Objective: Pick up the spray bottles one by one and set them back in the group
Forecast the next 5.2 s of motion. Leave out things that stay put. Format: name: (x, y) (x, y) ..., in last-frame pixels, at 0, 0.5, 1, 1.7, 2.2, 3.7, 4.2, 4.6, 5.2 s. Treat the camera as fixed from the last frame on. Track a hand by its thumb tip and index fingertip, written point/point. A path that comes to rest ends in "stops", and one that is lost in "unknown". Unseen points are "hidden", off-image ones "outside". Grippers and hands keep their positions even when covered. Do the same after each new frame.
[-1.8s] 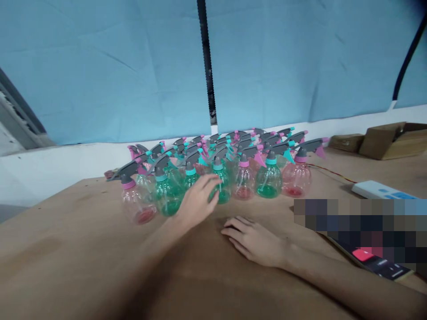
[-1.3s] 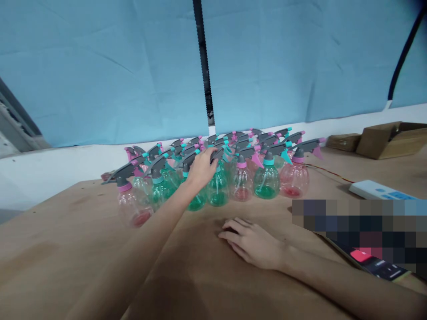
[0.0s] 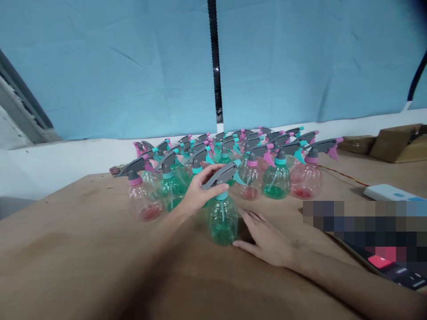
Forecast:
green spray bottle with pale teal collar: (222, 212) (217, 214) (217, 216) (217, 216) (216, 215) hidden (228, 198) (227, 191) (228, 182)
left hand: (228, 187)/(226, 170) (228, 191)/(240, 182) (220, 189)/(236, 179) (222, 187)/(237, 180) (218, 187)/(230, 178) unknown
right hand: (236, 240)/(232, 210) (237, 242)/(231, 215) (236, 245)/(230, 216) (236, 245)/(229, 216) (236, 244)/(229, 216) (235, 250)/(231, 211) (242, 224)/(244, 193) (245, 223)/(236, 197) (242, 219)/(236, 198)

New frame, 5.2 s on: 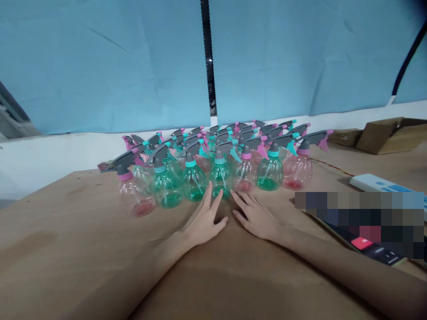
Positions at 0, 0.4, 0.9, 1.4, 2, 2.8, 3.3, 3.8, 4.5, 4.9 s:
pink spray bottle: (246, 169) (246, 169) (246, 169) (246, 169) (246, 169) (246, 169) (246, 169) (248, 173) (222, 200) (220, 206)
left hand: (225, 218)/(224, 191) (229, 232)/(221, 205) unknown
right hand: (235, 211)/(230, 191) (235, 216)/(228, 203) (236, 216)/(229, 204) (236, 217)/(229, 206) (236, 217)/(230, 206) (238, 218)/(229, 207) (244, 227)/(232, 222) (245, 228)/(234, 225) (246, 261)/(231, 264) (242, 238)/(235, 235)

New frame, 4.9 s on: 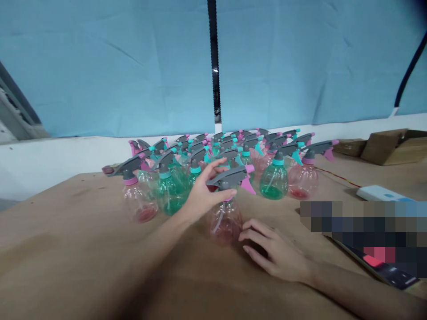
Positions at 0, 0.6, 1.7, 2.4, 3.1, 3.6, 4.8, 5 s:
pink spray bottle: (225, 213) (220, 212) (223, 215) (223, 215) (224, 216) (249, 213) (251, 179) (251, 179)
left hand: (237, 192)/(229, 164) (221, 187)/(231, 168) (226, 192)/(235, 177) (225, 190)/(231, 178) (224, 190)/(230, 178) (264, 191)/(264, 181) (231, 240)/(233, 222) (232, 245)/(228, 217)
right hand: (248, 249)/(240, 245) (243, 240)/(238, 221) (244, 252)/(237, 218) (245, 252)/(238, 218) (244, 253)/(238, 218) (248, 230)/(255, 193) (243, 228)/(246, 208) (238, 246)/(232, 220)

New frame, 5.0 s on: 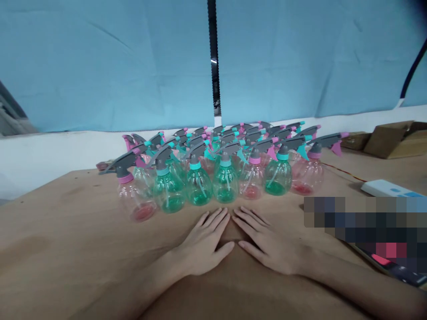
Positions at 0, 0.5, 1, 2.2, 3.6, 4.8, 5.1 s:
green spray bottle with bright teal collar: (279, 171) (279, 171) (279, 171) (279, 171) (278, 168) (228, 200) (227, 203)
left hand: (234, 244)/(230, 215) (235, 241)/(231, 215) (234, 241)/(232, 215) (233, 239)/(232, 216) (292, 143)/(290, 143) (232, 173)/(230, 170) (236, 187)/(231, 175)
right hand: (241, 245)/(234, 218) (242, 245)/(232, 220) (242, 244)/(233, 220) (243, 244)/(233, 221) (250, 240)/(235, 229) (255, 230)/(249, 222) (255, 225)/(250, 211)

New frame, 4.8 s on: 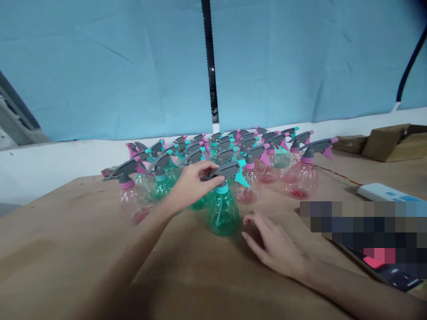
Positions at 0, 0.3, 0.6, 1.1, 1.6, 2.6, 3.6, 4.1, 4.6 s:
green spray bottle with bright teal collar: (223, 204) (222, 207) (219, 211) (216, 215) (216, 214) (215, 215) (219, 219) (258, 216) (280, 186)
left hand: (224, 178)/(223, 176) (228, 192)/(225, 180) (230, 198)/(228, 167) (220, 189)/(234, 172) (216, 189)/(227, 176) (218, 189)/(226, 175) (226, 194)/(234, 182) (262, 222)/(250, 184) (236, 249)/(245, 227)
right hand: (249, 234)/(243, 226) (249, 229)/(245, 215) (248, 232)/(242, 217) (246, 239)/(238, 221) (243, 241)/(236, 223) (243, 242)/(237, 226) (240, 254)/(235, 216) (256, 236)/(262, 193) (275, 193)/(285, 170)

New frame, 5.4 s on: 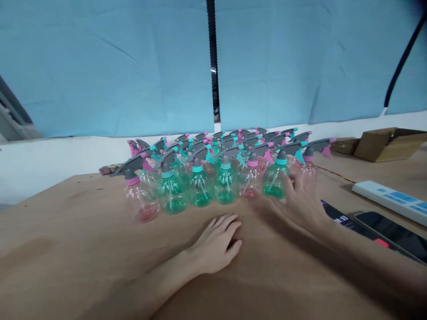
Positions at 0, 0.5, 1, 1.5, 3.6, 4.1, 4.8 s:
pink spray bottle: (306, 171) (306, 171) (306, 171) (306, 171) hidden (238, 204) (229, 206)
left hand: (240, 243)/(243, 225) (227, 243)/(225, 217) unknown
right hand: (271, 196)/(276, 177) (241, 236)/(229, 222) stops

